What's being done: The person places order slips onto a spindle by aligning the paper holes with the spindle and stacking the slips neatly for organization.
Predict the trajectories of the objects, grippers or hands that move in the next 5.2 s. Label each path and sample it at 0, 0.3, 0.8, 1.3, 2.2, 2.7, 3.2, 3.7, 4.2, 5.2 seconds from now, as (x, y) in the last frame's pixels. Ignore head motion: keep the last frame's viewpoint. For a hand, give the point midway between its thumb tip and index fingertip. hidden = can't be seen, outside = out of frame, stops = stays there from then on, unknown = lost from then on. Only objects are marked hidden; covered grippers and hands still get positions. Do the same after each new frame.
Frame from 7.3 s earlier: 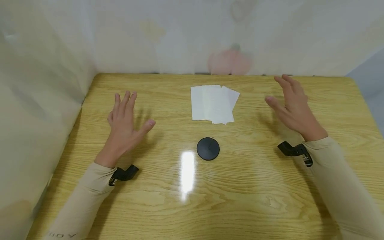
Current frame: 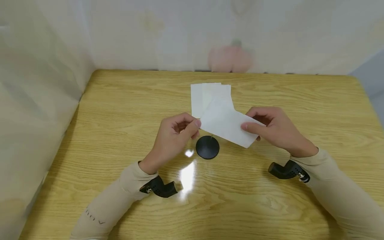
white paper order slip: hidden (236, 125) (241, 127) (244, 130) (239, 132) (238, 135) (234, 139) (231, 141) (229, 143) (228, 145)

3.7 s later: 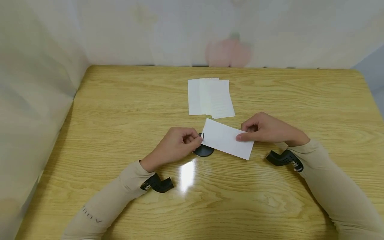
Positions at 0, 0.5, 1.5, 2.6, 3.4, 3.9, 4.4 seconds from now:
right hand: (246, 139) (244, 142) (242, 143) (243, 144) (241, 116) (233, 106) (230, 108)

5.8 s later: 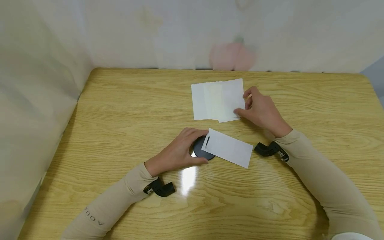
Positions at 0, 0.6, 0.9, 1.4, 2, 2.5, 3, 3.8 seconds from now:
white paper order slip: (233, 99) (230, 96) (229, 97) (232, 106) (232, 111) (232, 112) (238, 109) (238, 112)
right hand: (240, 104) (239, 105) (239, 103) (243, 105) (244, 111) (245, 111) (252, 110) (254, 112)

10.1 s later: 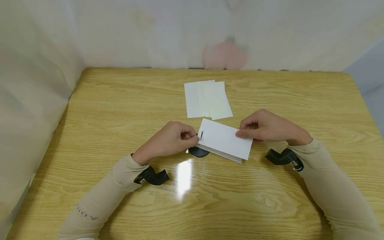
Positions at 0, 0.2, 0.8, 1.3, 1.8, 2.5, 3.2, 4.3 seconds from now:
right hand: (242, 138) (241, 139) (239, 141) (238, 142) (238, 142) (238, 143) (240, 142) (235, 110)

